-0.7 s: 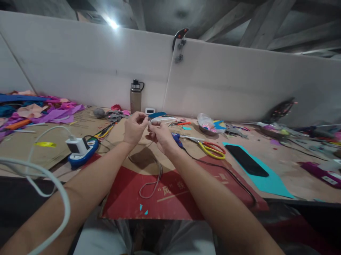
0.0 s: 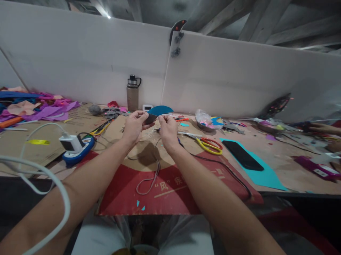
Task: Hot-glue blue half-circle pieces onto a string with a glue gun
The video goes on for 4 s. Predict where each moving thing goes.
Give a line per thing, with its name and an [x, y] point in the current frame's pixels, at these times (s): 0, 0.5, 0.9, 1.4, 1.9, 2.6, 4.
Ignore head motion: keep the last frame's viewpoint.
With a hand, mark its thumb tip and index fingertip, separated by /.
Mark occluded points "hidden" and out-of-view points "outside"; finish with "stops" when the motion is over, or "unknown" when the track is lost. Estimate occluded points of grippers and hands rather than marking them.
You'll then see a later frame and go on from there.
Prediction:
blue and gray crescent piece with string: [158, 112] [158, 112] [158, 111] [159, 113] [156, 114] [155, 112] [153, 118]
left hand: [149, 113]/[146, 115] [149, 114]/[147, 114] [148, 115]/[149, 114] [153, 116]/[151, 116] [158, 123]/[157, 121] [157, 121]/[157, 118] [155, 123]/[154, 124]
right hand: [160, 115]/[159, 119] [161, 115]/[161, 118] [159, 114]/[159, 118] [159, 117]/[159, 121] [157, 119]/[156, 121] [161, 118]/[162, 117] [162, 123]/[161, 122]

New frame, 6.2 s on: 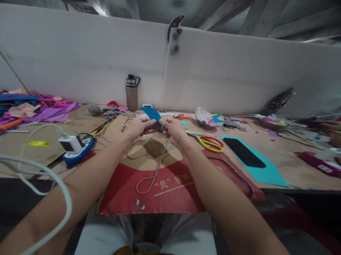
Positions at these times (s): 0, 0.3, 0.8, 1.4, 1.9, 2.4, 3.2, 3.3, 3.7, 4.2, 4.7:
blue hot glue gun: hidden hidden hidden hidden hidden [166, 131] [173, 111] [171, 111] [167, 113] stops
blue and gray crescent piece with string: [153, 115] [152, 114] [152, 114] [151, 113] [147, 111] [141, 107] [133, 107] stops
left hand: [156, 120]/[155, 121] [154, 118]/[152, 121] [156, 119]/[155, 122] [155, 118]/[154, 120] [151, 116]/[148, 117] [147, 112]/[143, 114] [138, 110]/[137, 110] [138, 110]/[137, 110] stops
right hand: [158, 118]/[162, 123] [161, 116]/[161, 119] [159, 119]/[161, 123] [159, 118]/[158, 121] [158, 120]/[159, 122] [168, 127]/[169, 130] [168, 123]/[170, 115] [166, 123]/[167, 114] [164, 125]/[165, 116] stops

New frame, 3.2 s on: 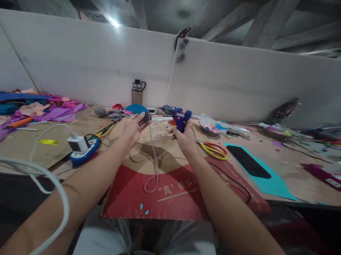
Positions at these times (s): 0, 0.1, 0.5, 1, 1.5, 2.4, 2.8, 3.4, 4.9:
blue hot glue gun: [178, 116] [177, 116] [172, 118] [172, 119] [172, 118] [176, 117] [176, 117] [179, 122] [167, 134]
blue and gray crescent piece with string: [140, 110] [140, 110] [141, 110] [142, 111] [142, 110] [142, 109] [142, 109] [145, 109] [157, 114]
left hand: [144, 113]/[143, 114] [145, 114]/[143, 114] [146, 114]/[144, 114] [147, 114]/[145, 115] [147, 114]/[146, 115] [146, 112]/[145, 113] [146, 112]/[146, 113] [149, 114]/[148, 115] [160, 120]/[160, 121]
right hand: [173, 127]/[175, 120] [172, 127]/[173, 119] [170, 129]/[170, 120] [170, 130]/[169, 122] [169, 129]/[170, 122] [171, 128]/[171, 117] [171, 127]/[173, 119] [174, 127]/[175, 127] [166, 120]/[165, 122]

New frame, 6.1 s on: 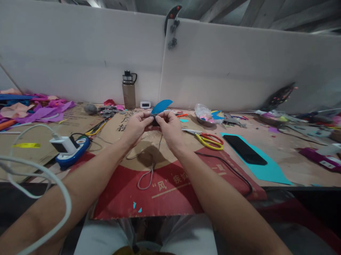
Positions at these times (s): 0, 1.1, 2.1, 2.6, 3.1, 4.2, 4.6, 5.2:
blue hot glue gun: [160, 129] [160, 129] [178, 106] [163, 114] [160, 115] [158, 115] [159, 114] [161, 114]
blue and gray crescent piece with string: [159, 108] [126, 93] [141, 107] [144, 108] stops
left hand: [156, 118]/[157, 117] [122, 102]/[119, 103] [136, 111]/[133, 114] [140, 112]/[137, 115] [141, 113]/[140, 115] [140, 113]/[139, 114] stops
right hand: [157, 116]/[158, 118] [163, 123]/[161, 131] [172, 119]/[174, 109] [161, 125]/[161, 117] [160, 127]/[158, 116] [158, 127]/[158, 116] [160, 126]/[159, 116] [161, 126]/[160, 116]

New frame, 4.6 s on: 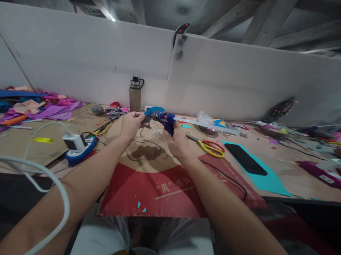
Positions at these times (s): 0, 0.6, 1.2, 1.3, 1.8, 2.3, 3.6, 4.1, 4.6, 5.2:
blue hot glue gun: [166, 119] [167, 119] [169, 118] [170, 118] [174, 118] [168, 129] [171, 134] stops
blue and gray crescent piece with string: [152, 110] [152, 110] [150, 110] [150, 109] [150, 108] [153, 112] [160, 114] stops
left hand: [146, 115]/[145, 117] [145, 115]/[144, 116] [145, 114]/[144, 115] [144, 113]/[143, 115] [143, 113]/[142, 115] [146, 115]/[144, 116] [153, 117]/[151, 119] [154, 118]/[151, 120] [153, 119]/[153, 120] [154, 121]/[156, 119]
right hand: [165, 130]/[165, 120] [166, 130]/[166, 120] [168, 129]/[168, 120] [168, 129]/[169, 119] [170, 127]/[172, 118] [167, 133]/[168, 135] [163, 118]/[163, 121] stops

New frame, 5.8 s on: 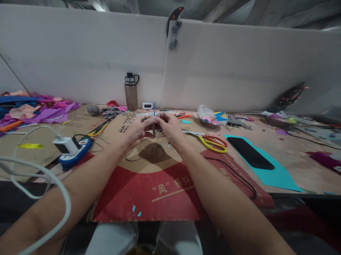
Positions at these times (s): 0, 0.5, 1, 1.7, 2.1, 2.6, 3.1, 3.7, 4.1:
blue hot glue gun: [165, 132] [165, 132] [165, 132] [165, 132] [165, 132] [165, 132] [164, 132] [172, 114] [161, 112]
blue and gray crescent piece with string: [155, 111] [152, 116] [151, 114] [152, 113] [153, 112] [133, 107] [128, 102] [132, 105] [136, 107]
left hand: [157, 118]/[157, 119] [157, 123]/[157, 124] [152, 120]/[151, 124] [152, 118]/[152, 120] [153, 119]/[153, 119] [135, 111]/[133, 113] [127, 106]/[127, 107] [133, 109]/[132, 110] [138, 112]/[136, 113]
right hand: [156, 117]/[157, 120] [157, 120]/[155, 122] [158, 119]/[161, 117] [159, 118]/[159, 121] [159, 118]/[162, 121] [142, 141]/[140, 145] [167, 125]/[168, 131] [170, 124]/[171, 120] [160, 123]/[160, 116]

